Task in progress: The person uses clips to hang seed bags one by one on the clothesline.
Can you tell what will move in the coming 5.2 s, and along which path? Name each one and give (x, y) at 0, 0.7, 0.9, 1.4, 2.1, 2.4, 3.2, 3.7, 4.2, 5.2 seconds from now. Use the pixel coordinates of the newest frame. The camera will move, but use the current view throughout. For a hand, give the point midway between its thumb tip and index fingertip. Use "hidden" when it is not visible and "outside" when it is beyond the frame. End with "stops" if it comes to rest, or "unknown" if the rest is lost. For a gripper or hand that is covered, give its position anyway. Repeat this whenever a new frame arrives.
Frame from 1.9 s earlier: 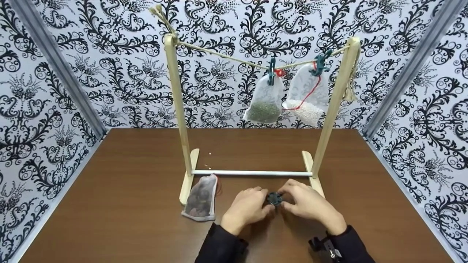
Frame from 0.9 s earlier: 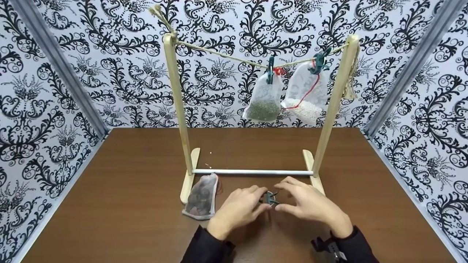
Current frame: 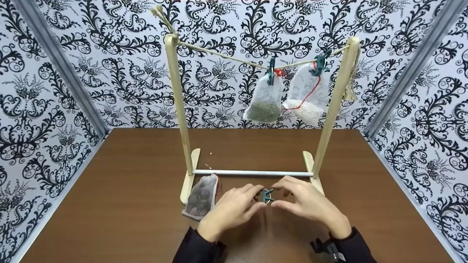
dark green plastic clip: (267, 196) (266, 194) (266, 194) (266, 193) (268, 186) (271, 185) (270, 187) (270, 188) stops
mesh bag of large dark seeds: (201, 198) (201, 198) (201, 198) (201, 198) (201, 198) (201, 198) (201, 198) (207, 198) (207, 200) (205, 206)
left hand: (266, 198) (265, 196) (265, 196) (265, 194) (256, 184) (231, 174) (219, 183) (207, 181) (206, 182) (214, 192)
right hand: (274, 198) (273, 196) (272, 197) (272, 196) (278, 190) (279, 189) (279, 190) (278, 191) stops

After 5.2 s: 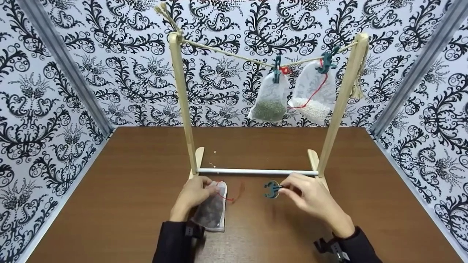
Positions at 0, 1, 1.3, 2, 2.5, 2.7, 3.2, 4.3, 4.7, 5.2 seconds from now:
dark green plastic clip: (273, 190) (271, 191) (268, 192) (260, 162) (252, 115) (248, 103) (249, 63) (238, 64) stops
mesh bag of large dark seeds: (212, 208) (213, 201) (216, 194) (218, 165) (222, 132) (223, 121) (221, 109) (222, 92) (225, 90) (226, 91)
left hand: (218, 191) (216, 187) (216, 183) (216, 151) (218, 116) (220, 104) (218, 91) (220, 71) (224, 67) (225, 68)
right hand: (281, 192) (279, 193) (278, 192) (270, 167) (262, 122) (259, 109) (264, 65) (248, 62) (245, 63) (246, 59)

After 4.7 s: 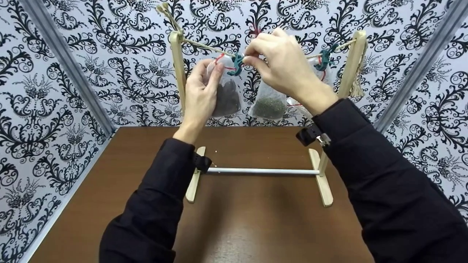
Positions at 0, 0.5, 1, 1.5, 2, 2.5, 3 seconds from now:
left hand: (224, 66) (225, 67) (225, 68) (225, 76) (225, 81) (222, 81) (211, 117)
right hand: (245, 62) (246, 58) (243, 54) (240, 57) (243, 68) (248, 81) (273, 107)

